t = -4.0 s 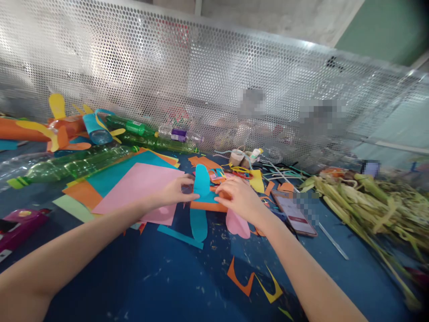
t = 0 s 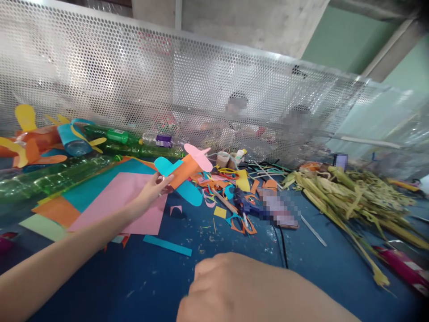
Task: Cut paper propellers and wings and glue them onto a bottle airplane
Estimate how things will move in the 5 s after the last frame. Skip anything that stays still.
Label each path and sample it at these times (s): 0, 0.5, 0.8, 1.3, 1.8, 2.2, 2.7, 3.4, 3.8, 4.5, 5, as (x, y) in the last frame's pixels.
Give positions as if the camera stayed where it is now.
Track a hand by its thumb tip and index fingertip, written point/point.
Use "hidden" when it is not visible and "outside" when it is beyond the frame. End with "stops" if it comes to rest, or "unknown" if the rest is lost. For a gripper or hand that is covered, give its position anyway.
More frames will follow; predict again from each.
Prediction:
yellow paper rectangle: (243, 181) (243, 181) (243, 181) (243, 181) (243, 181) (243, 181) (243, 180) (249, 168) (204, 210) (207, 224) (209, 191)
left hand: (174, 176)/(171, 177) (174, 177)/(169, 178) (169, 176)/(159, 172) (169, 178)/(164, 176) (171, 183)/(170, 178) (180, 194)/(182, 193) (186, 210)/(189, 210) (186, 213)/(188, 213) (185, 215)/(191, 208) (194, 238)/(201, 219) (185, 204)/(183, 188)

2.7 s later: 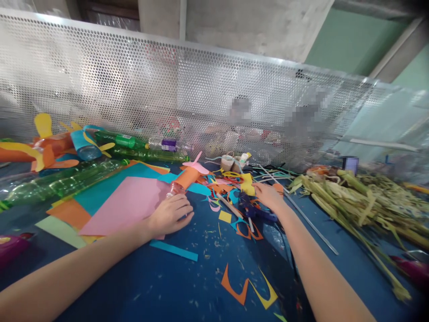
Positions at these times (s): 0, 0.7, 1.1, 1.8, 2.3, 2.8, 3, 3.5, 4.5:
orange bottle airplane with blue wings and pink tail: (186, 179) (186, 179) (186, 179) (186, 179) (186, 179) (187, 175) (185, 174) (193, 201) (209, 236)
yellow paper rectangle: (247, 184) (254, 173) (208, 214) (211, 228) (213, 197) (218, 190) (221, 189) (246, 177) hidden
left hand: (191, 214)/(194, 214) (191, 217)/(193, 217) (190, 220)/(196, 212) (199, 242)/(206, 224) (190, 208)/(188, 193) (170, 190)/(178, 187) (173, 178)/(177, 175) (181, 170)/(183, 155) (222, 200)/(228, 178)
right hand: (256, 187)/(251, 186) (258, 174)/(253, 172) (232, 215)/(220, 212) (230, 228)/(220, 229) (220, 193)/(215, 187) (226, 188)/(224, 177) (227, 187)/(224, 179) (241, 170)/(241, 164) (241, 181)/(230, 178)

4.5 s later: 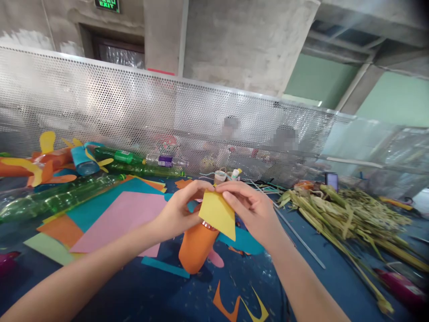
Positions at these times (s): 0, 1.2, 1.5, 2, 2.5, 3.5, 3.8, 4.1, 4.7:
yellow paper rectangle: (218, 213) (215, 217) (210, 214) (207, 211) (205, 211) (210, 214) (209, 212) stops
left hand: (212, 212)/(216, 192) (208, 207)/(212, 195) (202, 202)/(209, 195) (200, 197)/(205, 190) (198, 197)/(199, 192) (207, 198)/(211, 192) (206, 199)/(206, 194) (201, 201)/(202, 196) (202, 196)/(203, 200)
right hand: (226, 194)/(217, 192) (221, 201)/(218, 196) (218, 199)/(216, 196) (218, 201)/(214, 194) (217, 201)/(211, 194) (226, 200)/(222, 199) (222, 200)/(219, 202) (220, 202)/(218, 202) (218, 202)/(217, 202)

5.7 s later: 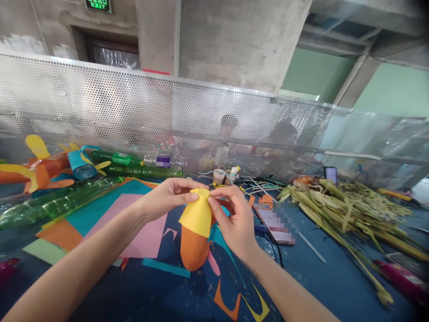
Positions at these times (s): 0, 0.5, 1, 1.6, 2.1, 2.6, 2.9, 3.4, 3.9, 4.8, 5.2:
left hand: (199, 196)/(207, 190) (199, 195)/(211, 181) (198, 199)/(200, 192) (199, 196)/(196, 198) (200, 194)/(198, 189) (198, 196)/(197, 192) (197, 198)/(196, 194) (194, 201)/(193, 196) (195, 197)/(195, 192) (196, 202)/(197, 197) (196, 201)/(197, 193)

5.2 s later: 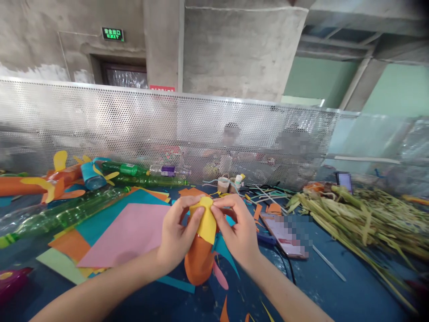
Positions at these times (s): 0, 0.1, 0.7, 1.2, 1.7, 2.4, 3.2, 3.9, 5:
orange bottle airplane with blue wings and pink tail: (200, 257) (200, 257) (200, 258) (200, 257) (200, 253) (186, 194) (185, 211) stops
yellow paper rectangle: (206, 220) (206, 220) (207, 221) (204, 219) (196, 212) (232, 189) (213, 265) (211, 253) (216, 264)
beige pen: hidden hidden hidden hidden hidden (229, 230) hidden hidden (222, 202)
left hand: (198, 211)/(199, 203) (198, 212)/(199, 203) (198, 214)/(202, 211) (192, 225)/(195, 198) (203, 233)/(201, 209) (192, 204)/(184, 189) (180, 238)/(194, 228) (204, 287)/(215, 265) (206, 308)/(217, 279)
right hand: (215, 210)/(214, 209) (215, 211)/(213, 209) (215, 211)/(212, 210) (217, 210)/(213, 202) (208, 233)/(203, 201) (239, 197)/(238, 189) (213, 245)/(218, 248) (216, 251)/(216, 254) (223, 203)/(218, 200)

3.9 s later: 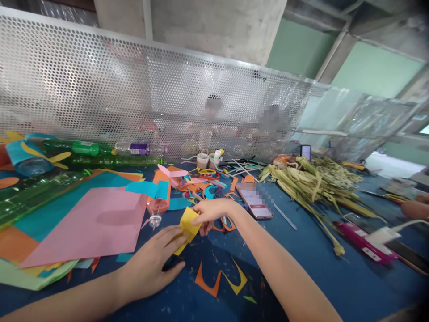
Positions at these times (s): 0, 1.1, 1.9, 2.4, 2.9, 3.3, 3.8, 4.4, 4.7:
yellow paper rectangle: (188, 227) (191, 238) (187, 244) (181, 243) stops
beige pen: hidden (197, 179) (199, 232) (199, 234) (204, 227) (203, 233) stops
translucent pen cap: hidden hidden (183, 240) (185, 242) (184, 256) (184, 271) stops
left hand: (179, 260)/(191, 239) (181, 279)/(192, 251) (179, 253)/(180, 241) (180, 248)/(177, 251) (180, 261)/(181, 258) (183, 275)/(183, 268) (182, 275)/(181, 273) (181, 274)/(178, 276) (181, 273)/(178, 276)
right hand: (192, 225)/(192, 228) (199, 179)/(194, 177) (194, 225)/(204, 233) (191, 230)/(200, 237) (197, 222)/(200, 229) (193, 229)/(202, 236) (191, 232)/(199, 238) (190, 236)/(198, 242) (193, 235)/(202, 241)

